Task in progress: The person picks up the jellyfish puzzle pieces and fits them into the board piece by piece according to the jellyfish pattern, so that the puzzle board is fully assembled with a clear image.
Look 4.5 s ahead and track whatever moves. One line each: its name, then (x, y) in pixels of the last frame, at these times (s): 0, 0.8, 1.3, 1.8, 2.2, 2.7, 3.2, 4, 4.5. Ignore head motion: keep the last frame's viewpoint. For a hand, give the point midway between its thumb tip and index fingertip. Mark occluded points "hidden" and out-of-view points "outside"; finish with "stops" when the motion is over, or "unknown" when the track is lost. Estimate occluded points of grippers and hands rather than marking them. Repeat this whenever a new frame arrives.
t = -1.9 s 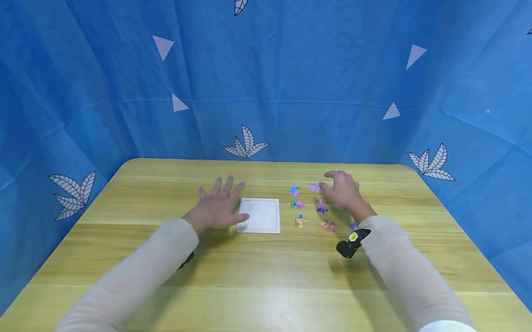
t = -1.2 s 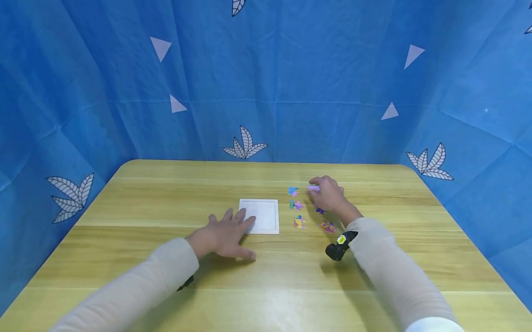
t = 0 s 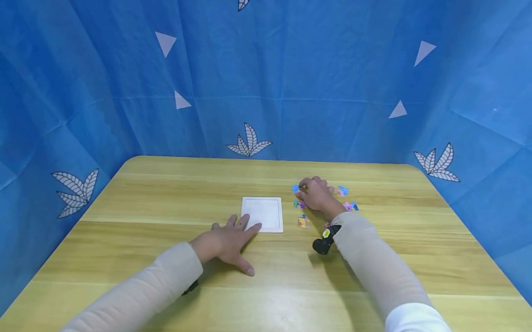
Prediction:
blue corner puzzle piece with pink tab: (296, 189) (287, 191) (271, 198) (258, 203) (251, 205) stops
right hand: (299, 188) (289, 188) (275, 195) (261, 199) (255, 201) (254, 201) (256, 197) (257, 193) (273, 187)

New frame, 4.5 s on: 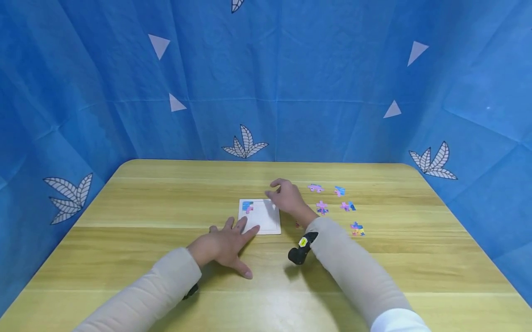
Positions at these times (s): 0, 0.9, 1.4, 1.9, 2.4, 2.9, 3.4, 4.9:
pink puzzle piece with jellyfish eyes: (316, 188) (315, 188) (315, 188) (315, 188) (316, 188) (316, 188) (313, 187) (262, 202)
right hand: (270, 189) (304, 183) (314, 185) (315, 186) (316, 187) (316, 186) (312, 184) (267, 199)

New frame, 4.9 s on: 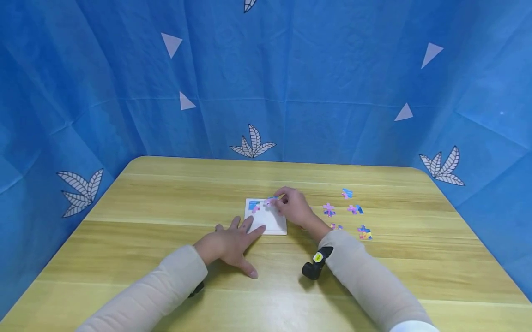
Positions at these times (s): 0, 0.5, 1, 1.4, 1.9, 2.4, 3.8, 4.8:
blue and pink corner puzzle piece: (347, 194) (347, 194) (347, 194) (347, 194) (347, 194) (347, 194) (346, 195) (319, 188)
right hand: (274, 199) (268, 201) (268, 202) (269, 201) (272, 199) (310, 183) (344, 195) (317, 186)

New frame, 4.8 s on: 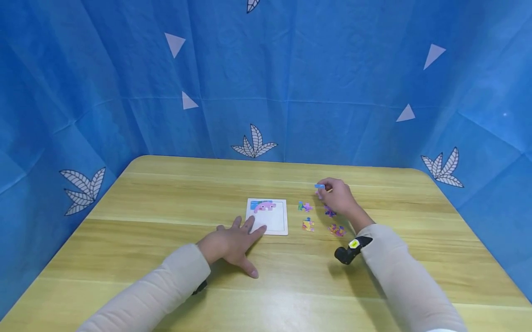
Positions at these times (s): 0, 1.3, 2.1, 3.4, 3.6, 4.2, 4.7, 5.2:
blue and pink corner puzzle piece: (320, 188) (286, 199) (279, 203) stops
right hand: (319, 186) (287, 196) (278, 200) (279, 201) (279, 203) (280, 203) (283, 199) (301, 192)

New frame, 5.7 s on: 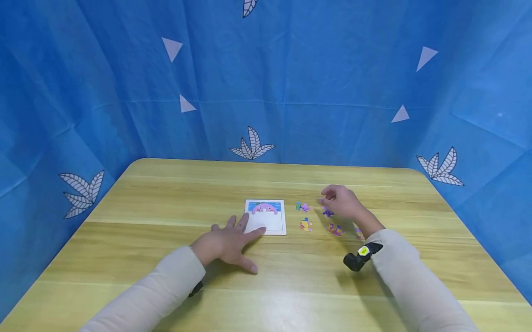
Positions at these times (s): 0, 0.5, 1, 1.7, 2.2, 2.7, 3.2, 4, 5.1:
green and pink puzzle piece: (303, 207) (303, 207) (302, 206) (299, 207) (288, 207) (276, 214) (263, 215) (255, 216) (255, 215)
right hand: (321, 196) (313, 201) (302, 203) (299, 206) (290, 202) (278, 207) (267, 209) (258, 209) (259, 207)

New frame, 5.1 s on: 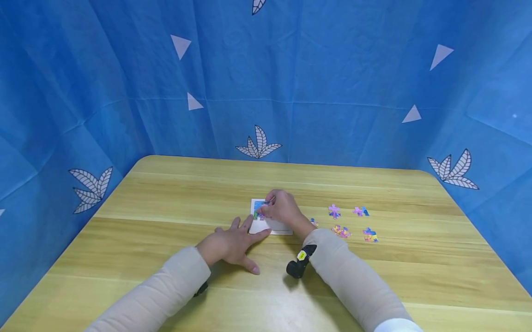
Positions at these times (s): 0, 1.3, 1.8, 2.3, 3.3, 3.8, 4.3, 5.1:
pink and purple puzzle piece: (334, 211) (334, 211) (334, 211) (334, 211) (331, 208) (323, 206) (316, 207) (290, 209)
right hand: (265, 206) (268, 202) (294, 196) (330, 199) (330, 206) (325, 202) (317, 203) (292, 205)

